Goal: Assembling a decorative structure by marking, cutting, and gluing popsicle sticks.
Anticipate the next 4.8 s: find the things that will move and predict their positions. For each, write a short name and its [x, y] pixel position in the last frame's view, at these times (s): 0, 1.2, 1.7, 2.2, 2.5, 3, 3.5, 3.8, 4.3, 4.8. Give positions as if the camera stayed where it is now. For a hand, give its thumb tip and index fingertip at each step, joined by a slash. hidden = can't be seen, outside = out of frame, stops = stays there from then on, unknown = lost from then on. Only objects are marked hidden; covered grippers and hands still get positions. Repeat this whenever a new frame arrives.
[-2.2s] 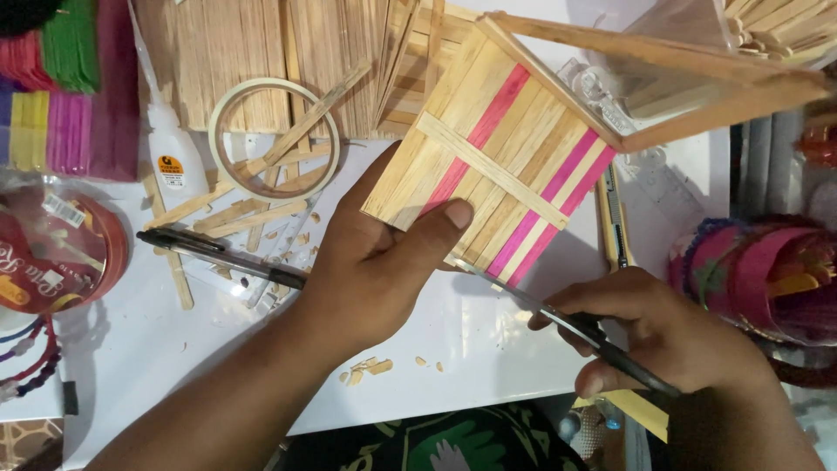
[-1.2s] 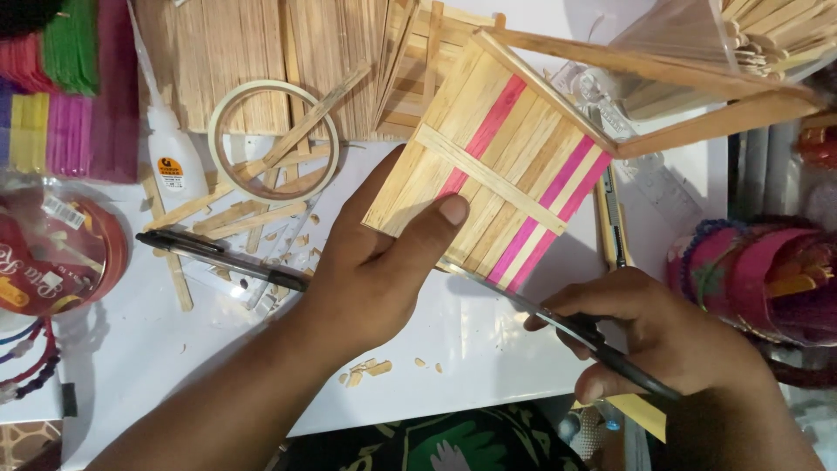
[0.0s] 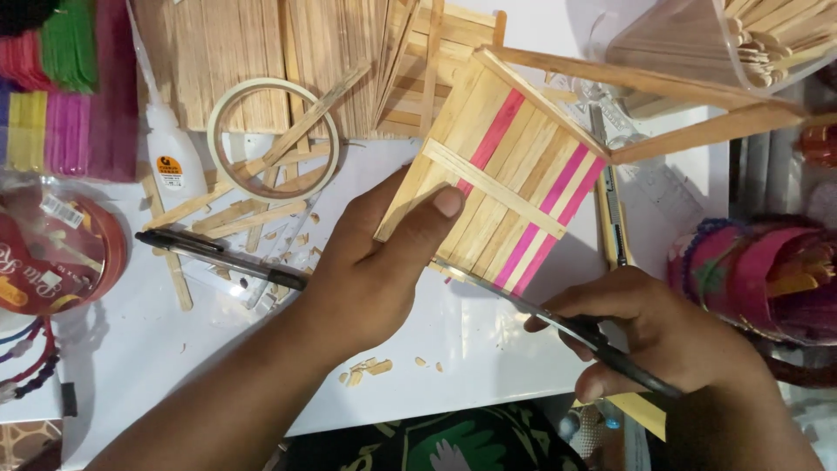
pink-striped popsicle stick panel with triangular frame: [494, 178] [497, 176] [498, 178] [502, 178] [502, 179] [501, 183] [509, 190] stops
left hand: [453, 191]/[492, 160] [453, 191]/[492, 163] [454, 191]/[493, 165] [460, 194]/[497, 175] [458, 193]/[499, 175] [442, 180]/[495, 162] [450, 193]/[502, 183] [451, 192]/[500, 186] [456, 193]/[506, 190] [457, 198]/[508, 193]
right hand: [587, 396]/[534, 334] [581, 393]/[532, 333] [581, 397]/[532, 332] [577, 394]/[535, 331] [577, 394]/[535, 328] [573, 392]/[529, 331] [574, 401]/[523, 331] [573, 397]/[526, 331] [567, 399]/[527, 332] [565, 399]/[521, 332]

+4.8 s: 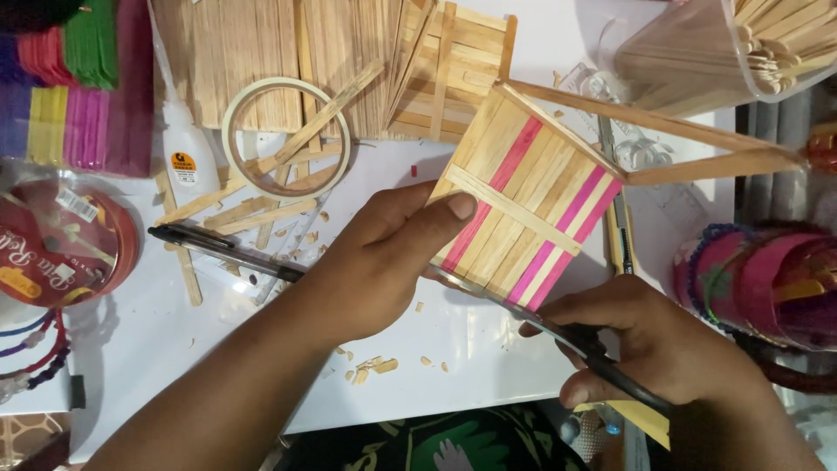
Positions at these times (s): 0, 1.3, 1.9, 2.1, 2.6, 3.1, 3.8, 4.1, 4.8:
pink-striped popsicle stick panel with triangular frame: [521, 199] [527, 204] [511, 117] [511, 110] [511, 124] [565, 123] [780, 56] [836, 43] outside
plain popsicle stick panel with triangular frame: [446, 73] [446, 73] [446, 73] [446, 73] [446, 73] [446, 73] [446, 73] [446, 73] [489, 165]
black-handled scissors: [544, 326] [543, 325] [520, 286] [498, 269] stops
left hand: [469, 201]/[517, 197] [475, 206]/[521, 227] [450, 177]/[487, 164] [457, 183]/[487, 177] [492, 226]/[499, 205] [463, 193]/[445, 152] [464, 173]/[439, 87] [456, 95]/outside [366, 165]/[358, 140]
right hand: [570, 401]/[526, 335] [560, 403]/[536, 331] [542, 343]/[547, 277] [523, 316]/[527, 266] [587, 232]/[584, 185] [541, 232]/[518, 219] [742, 153]/[711, 167] [788, 142]/[748, 158] [797, 131]/[783, 116]

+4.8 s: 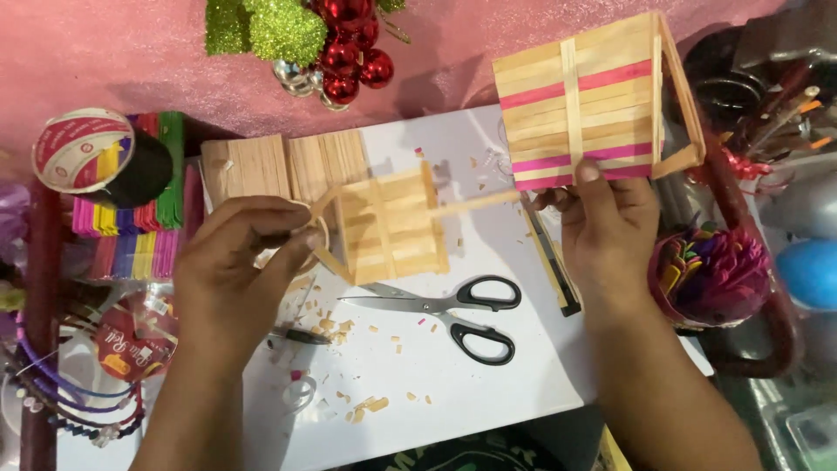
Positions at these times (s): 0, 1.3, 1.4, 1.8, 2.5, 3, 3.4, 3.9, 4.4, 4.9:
pink-striped popsicle stick panel with triangular frame: [582, 107] [493, 148] [486, 146] [466, 166] [461, 156] [450, 170] [447, 168] [454, 167] [452, 172] [454, 181]
plain popsicle stick panel with triangular frame: [390, 225] [405, 222] [411, 224] [421, 249] [415, 256] [410, 251] [407, 249] [410, 247] [415, 248] [418, 251]
left hand: [314, 239]/[305, 225] [374, 323]/[360, 314] [385, 331]/[369, 321] [385, 262]/[333, 179] [391, 241]/[389, 213] [392, 234]/[393, 216] [388, 228]/[393, 221] [382, 220]/[393, 219] [385, 228]/[390, 233] [388, 233]/[389, 239]
right hand: [585, 166]/[577, 159] [493, 223]/[486, 183] [486, 225]/[496, 190] [478, 222]/[478, 185] [497, 175]/[485, 163] [489, 188]/[480, 182] [488, 190]/[477, 177] [490, 187]/[482, 180] [481, 202]/[477, 183] [474, 223]/[479, 195]

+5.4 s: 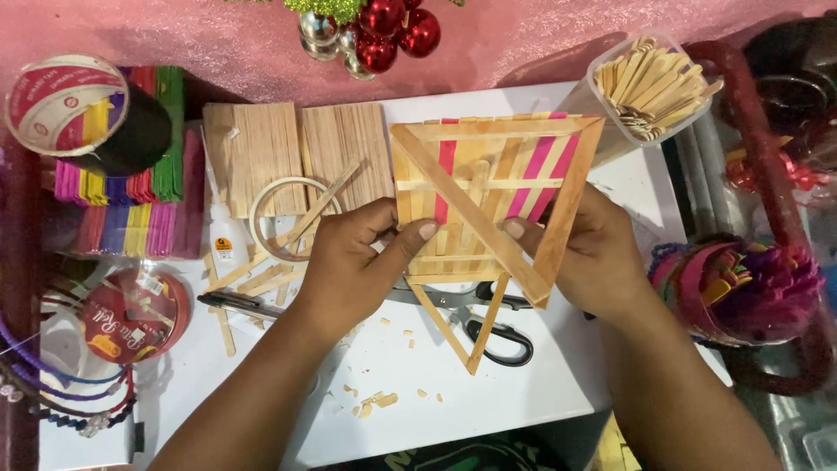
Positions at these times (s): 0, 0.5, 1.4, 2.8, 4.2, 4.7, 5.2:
pink-striped popsicle stick panel with triangular frame: [487, 177] [487, 180] [487, 176] [487, 189] [455, 165] [454, 162] [438, 190]
plain popsicle stick panel with triangular frame: [460, 253] [462, 254] [462, 254] [459, 258] [433, 307] [441, 308] [422, 339]
left hand: [427, 217]/[424, 234] [426, 223]/[416, 247] [428, 218]/[425, 240] [418, 230]/[423, 237] [418, 227]/[408, 239] [426, 227]/[418, 236] [415, 253]/[402, 264]
right hand: [504, 222]/[507, 192] [532, 228]/[536, 187] [525, 235]/[520, 211] [533, 237]/[518, 214] [467, 238]/[462, 243] [502, 211]/[496, 191] [537, 169]/[532, 136]

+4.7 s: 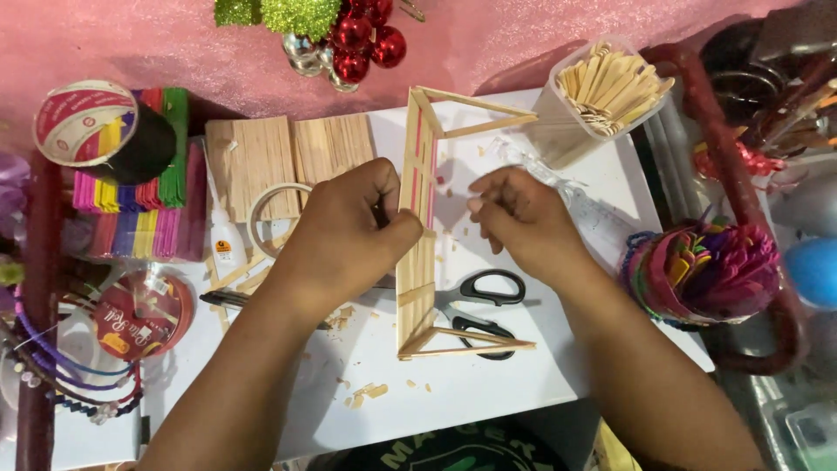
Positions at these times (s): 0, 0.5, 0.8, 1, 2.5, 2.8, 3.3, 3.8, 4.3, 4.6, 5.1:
pink-striped popsicle stick panel with triangular frame: [422, 157] [414, 186] [419, 192] [432, 193] [515, 157] [570, 145] [529, 216] [544, 148] [571, 186] [556, 208] [545, 192]
plain popsicle stick panel with triangular frame: [416, 290] [399, 320] [405, 329] [404, 326] [416, 255] [398, 258] [388, 284] [425, 271] [400, 289] [357, 246] [324, 226]
left hand: [400, 217]/[394, 225] [391, 241]/[380, 252] [399, 268]/[373, 272] [403, 275]/[371, 283] [376, 220]/[354, 215] [394, 219]/[364, 202] [373, 220]/[375, 235] [434, 294]/[430, 275] [383, 289]/[402, 273] [287, 234]/[306, 230] [228, 201]/[249, 188]
right hand: [479, 206]/[473, 188] [506, 164]/[501, 135] [522, 162]/[511, 147] [540, 168]/[543, 144] [656, 234]/[656, 220] [694, 206]/[716, 132] [592, 160]/[575, 130] [587, 149]/[559, 130] [568, 175]/[536, 166] [550, 169]/[516, 161] [553, 157]/[513, 150]

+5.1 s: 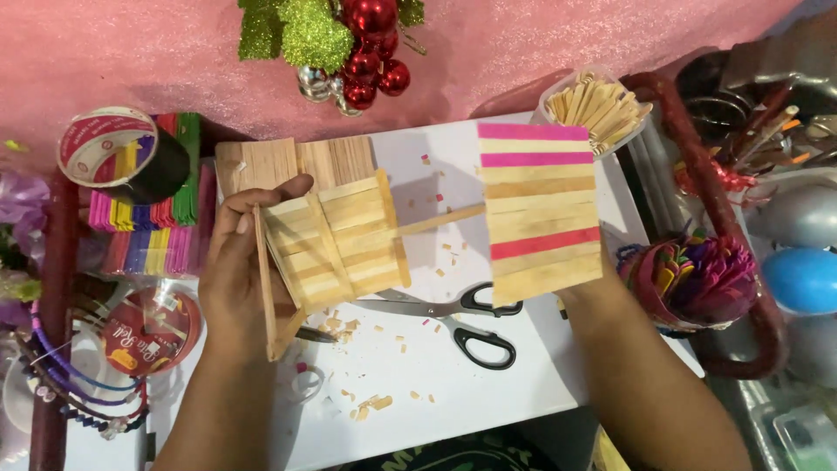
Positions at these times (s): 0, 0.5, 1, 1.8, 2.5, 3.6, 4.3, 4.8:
pink-striped popsicle stick panel with triangular frame: [541, 209] [539, 246] [598, 222] [608, 230] [569, 185] [513, 233] [513, 228] [516, 235]
plain popsicle stick panel with triangular frame: [337, 242] [374, 264] [399, 257] [436, 223] [445, 219] [373, 239] [373, 238] [386, 258]
left hand: [250, 220]/[268, 207] [335, 234]/[329, 230] [359, 225]/[355, 216] [383, 219]/[379, 221] [369, 251]/[382, 213] [309, 237]/[319, 244] [309, 238]/[319, 245] [341, 260]/[338, 264]
right hand: [549, 177]/[511, 171] [547, 184]/[516, 169] [547, 192]/[528, 162] [533, 215]/[511, 196] [584, 193]/[514, 175] [548, 196]/[544, 157] [534, 197]/[536, 164] [538, 196]/[531, 159]

